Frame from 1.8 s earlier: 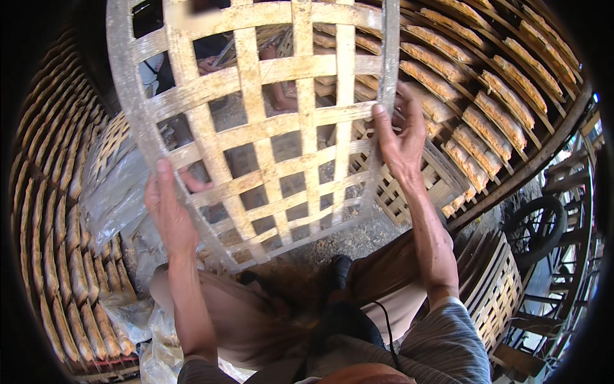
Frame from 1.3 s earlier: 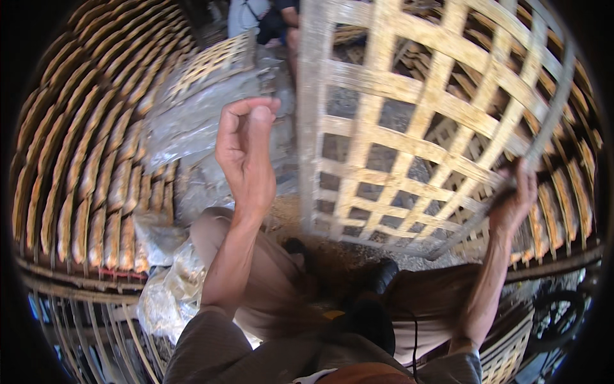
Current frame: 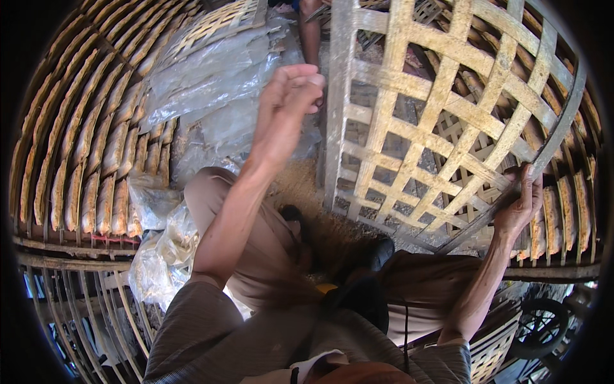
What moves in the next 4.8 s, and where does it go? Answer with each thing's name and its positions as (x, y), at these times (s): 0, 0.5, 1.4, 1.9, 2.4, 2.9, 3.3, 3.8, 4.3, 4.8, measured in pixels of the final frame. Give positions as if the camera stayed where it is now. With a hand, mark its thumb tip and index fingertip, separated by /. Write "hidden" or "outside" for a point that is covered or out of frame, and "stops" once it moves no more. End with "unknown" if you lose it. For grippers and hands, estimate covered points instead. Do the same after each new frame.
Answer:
woven bamboo lattice tray: (436, 125) (429, 96) (400, 91) (417, 110) (414, 107) (415, 94) (414, 97) (407, 90) (398, 77) (400, 79)
left hand: (316, 79)/(316, 71) (305, 78)/(336, 102) (275, 80)/(303, 106) (285, 85)/(311, 113) (283, 101)/(311, 120) (269, 97)/(306, 121) (276, 98)/(308, 121) (260, 95)/(299, 118) (252, 98)/(293, 116) (249, 98)/(291, 116)
right hand: (530, 165)/(523, 163) (514, 153)/(505, 149) (513, 131)/(524, 118) (503, 134)/(513, 119) (500, 134)/(501, 136) (504, 133)/(512, 121) (512, 136)/(511, 143) (493, 133)/(499, 119) (484, 133)/(487, 130) (486, 131)/(494, 118)

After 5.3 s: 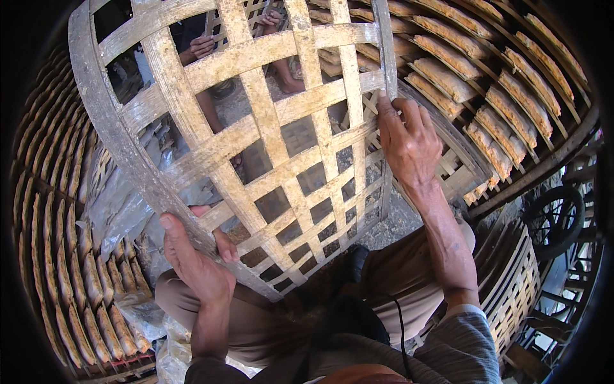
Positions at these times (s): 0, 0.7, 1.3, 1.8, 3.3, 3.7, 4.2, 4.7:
woven bamboo lattice tray: (267, 120) (271, 120) (260, 127) (260, 121) (270, 132) (257, 158) (258, 163) (280, 192)
left hand: (157, 221)/(202, 211) (162, 229)/(205, 214) (152, 220)/(193, 206) (151, 216)/(194, 204) (160, 199)/(198, 195) (146, 196)/(174, 187) (145, 193)/(173, 184) (153, 183)/(171, 173)
right hand: (387, 118)/(384, 96) (377, 117)/(382, 100) (385, 112)/(391, 112) (380, 115)/(379, 99) (387, 109)/(392, 120) (388, 132)/(396, 133) (369, 132)/(380, 113) (393, 118)/(384, 123)

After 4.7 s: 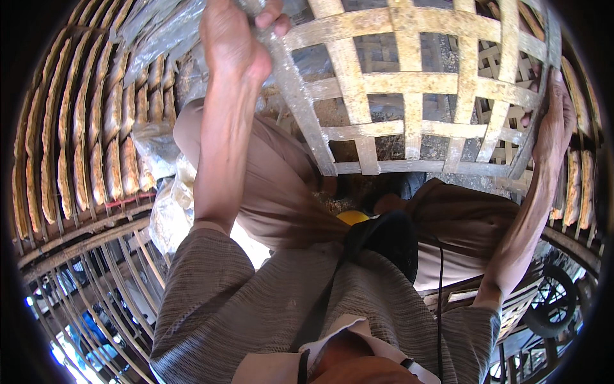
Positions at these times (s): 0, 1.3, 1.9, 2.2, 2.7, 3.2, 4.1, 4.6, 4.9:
woven bamboo lattice tray: (408, 43) (488, 5) outside outside (508, 9) (506, 17) (522, 1) hidden (509, 19)
left hand: outside outside (362, 17)/outside outside outside outside (376, 20)/(379, 8) (430, 74)/(429, 42) outside
right hand: (551, 74)/(534, 68) (582, 126)/(565, 117) (587, 119)/(570, 106) (584, 122)/(566, 112) (581, 135)/(564, 128) (581, 139)/(565, 133) (588, 145)/(573, 138) unknown

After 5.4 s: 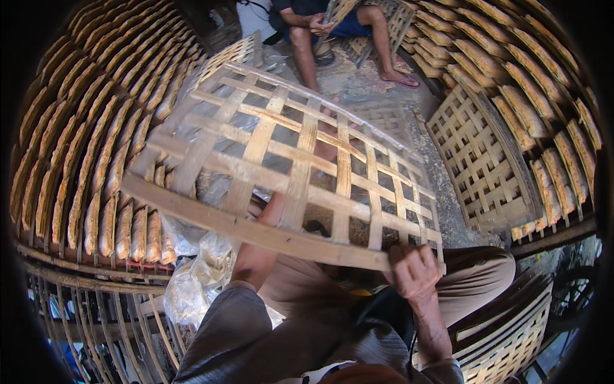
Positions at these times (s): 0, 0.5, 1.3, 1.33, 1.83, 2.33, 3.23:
woven bamboo lattice tray: (302, 163) (418, 138) (368, 142) stops
left hand: (296, 109)/(328, 105) (361, 164)/(352, 181) (311, 123)/(272, 87) (313, 124)/(279, 86) (324, 122)/(292, 98) (372, 173)/(359, 160) (261, 157)/(301, 168)
right hand: (394, 258)/(401, 259) (491, 177)/(490, 190) (407, 119)/(420, 102) (395, 118)/(410, 96) (365, 112)/(364, 102) (396, 182)/(386, 160) (416, 185)/(408, 165)

